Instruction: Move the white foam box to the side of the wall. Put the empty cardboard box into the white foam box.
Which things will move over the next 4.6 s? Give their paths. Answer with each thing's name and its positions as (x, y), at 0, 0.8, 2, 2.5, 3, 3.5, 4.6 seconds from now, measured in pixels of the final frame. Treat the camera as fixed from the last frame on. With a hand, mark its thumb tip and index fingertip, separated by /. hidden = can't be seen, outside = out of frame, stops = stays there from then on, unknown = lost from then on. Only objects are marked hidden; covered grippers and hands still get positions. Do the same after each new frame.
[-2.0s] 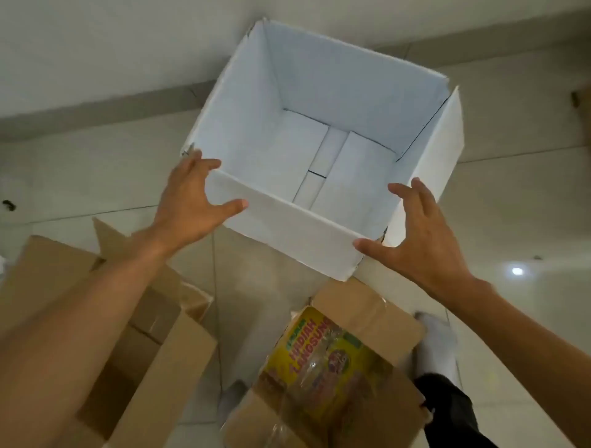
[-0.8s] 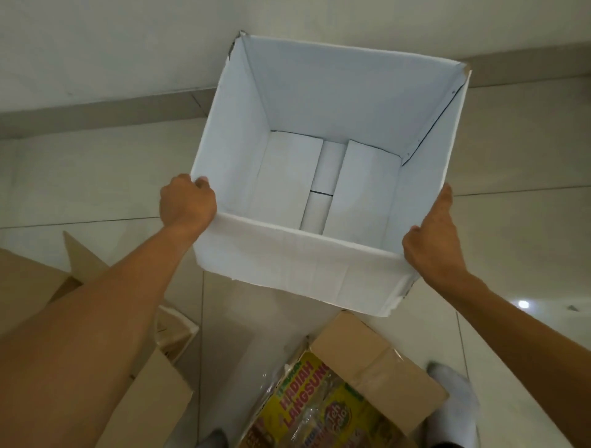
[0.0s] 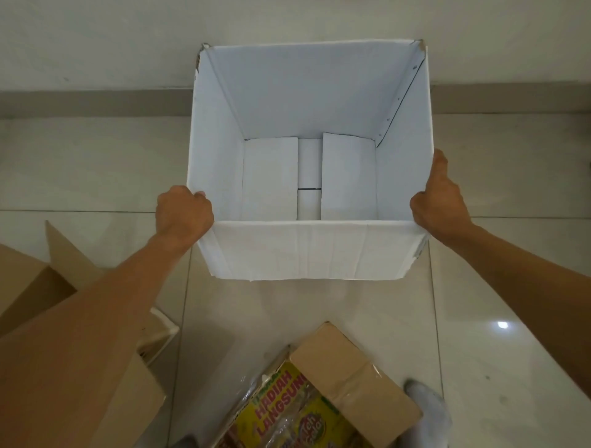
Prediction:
large white box: (310, 166) (307, 169) (317, 228) stops
plain brown cardboard box: (78, 342) (78, 342) (78, 342) (78, 342) outside (3, 385) (60, 369)
left hand: (198, 191)/(193, 206) (196, 185)/(172, 197) outside outside outside outside outside
right hand: (421, 201)/(435, 151) (393, 188)/(441, 144) outside/(41, 407) (50, 377)/(37, 326) (85, 318)/(83, 266) (82, 336)/(94, 318) outside/(112, 440)

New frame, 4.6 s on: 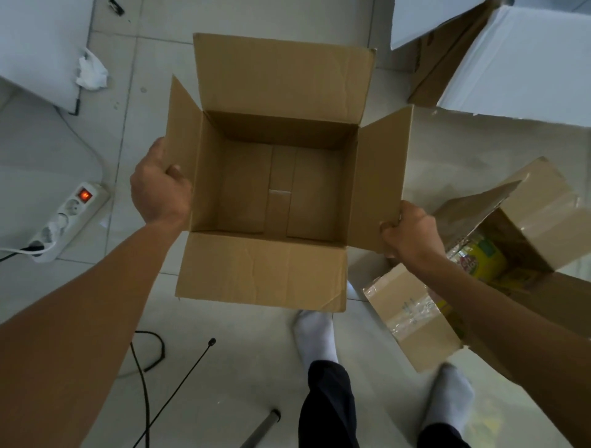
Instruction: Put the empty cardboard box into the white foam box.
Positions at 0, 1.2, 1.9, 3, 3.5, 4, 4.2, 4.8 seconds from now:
plain brown cardboard box: (280, 180) (259, 181) stops
small cardboard box with yellow print: (485, 268) (485, 268) (455, 259) (486, 256) (482, 257) (487, 259) stops
left hand: (171, 164)/(155, 138) (335, 256)/(299, 225) (439, 322)/(388, 339) (460, 268)/(457, 258) (455, 270)/(451, 260) (457, 283)/(435, 259) (463, 289)/(455, 271) (343, 237)/(350, 260)
right hand: (387, 219)/(389, 213) (503, 238)/(505, 219) (572, 247)/(590, 208) outside outside outside outside (448, 234)/(456, 215)

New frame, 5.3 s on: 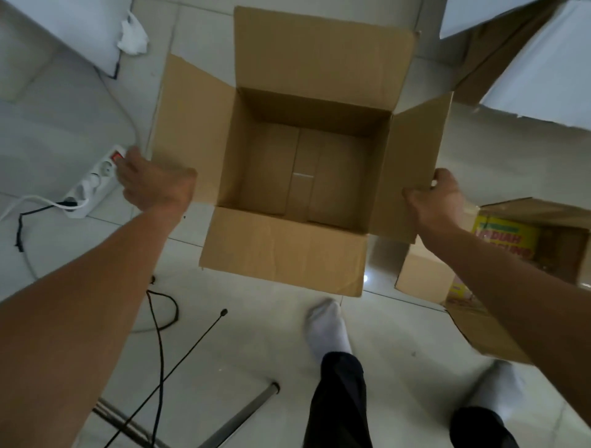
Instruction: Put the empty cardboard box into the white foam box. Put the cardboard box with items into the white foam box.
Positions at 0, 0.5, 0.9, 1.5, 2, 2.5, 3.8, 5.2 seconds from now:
plain brown cardboard box: (303, 162) (305, 159) (360, 149) outside outside outside outside hidden
left hand: (189, 172)/(140, 154) (194, 153)/(185, 170) (207, 140)/(202, 177) unknown
right hand: (410, 188)/(424, 173) (410, 178)/(413, 180) outside unknown

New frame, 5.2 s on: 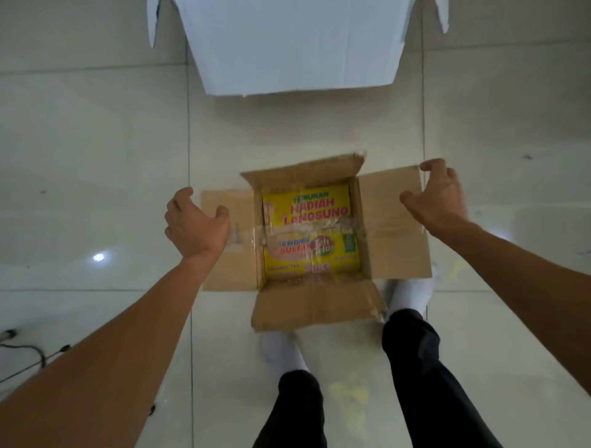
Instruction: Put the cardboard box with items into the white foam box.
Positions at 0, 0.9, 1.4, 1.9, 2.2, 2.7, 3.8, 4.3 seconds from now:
small cardboard box with yellow print: (311, 236) (312, 211) (312, 56) outside outside outside outside outside
left hand: (221, 207)/(189, 192) (220, 242)/(221, 266) outside outside outside outside outside outside
right hand: (403, 194)/(421, 166) (415, 230)/(407, 233) outside outside outside outside outside outside

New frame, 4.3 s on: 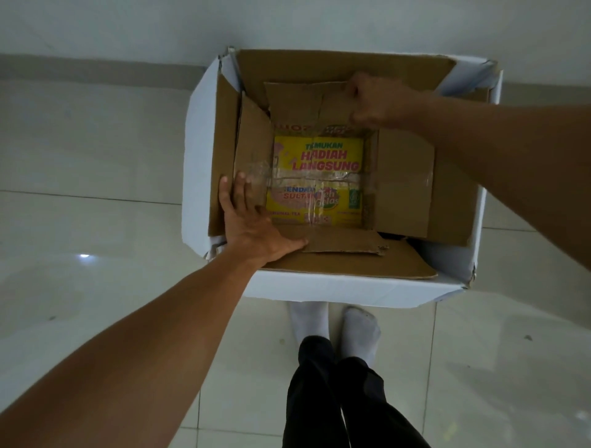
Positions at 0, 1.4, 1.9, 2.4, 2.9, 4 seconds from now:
large white box: (340, 183) (321, 165) (331, 169) (386, 197) (451, 217) (511, 212)
plain brown cardboard box: (344, 168) (340, 162) (358, 186) (463, 242) (583, 283) outside
small cardboard box with yellow print: (319, 176) (335, 188) (353, 217) (465, 279) outside outside
left hand: (307, 239)/(258, 196) (239, 224)/(227, 221) (248, 246)/(241, 244) (348, 301)/(338, 297) (484, 340)/(464, 333) (573, 321)/(558, 311)
right hand: (353, 115)/(351, 86) (442, 248)/(455, 237) (479, 275)/(473, 274) (583, 347)/(575, 343) outside outside

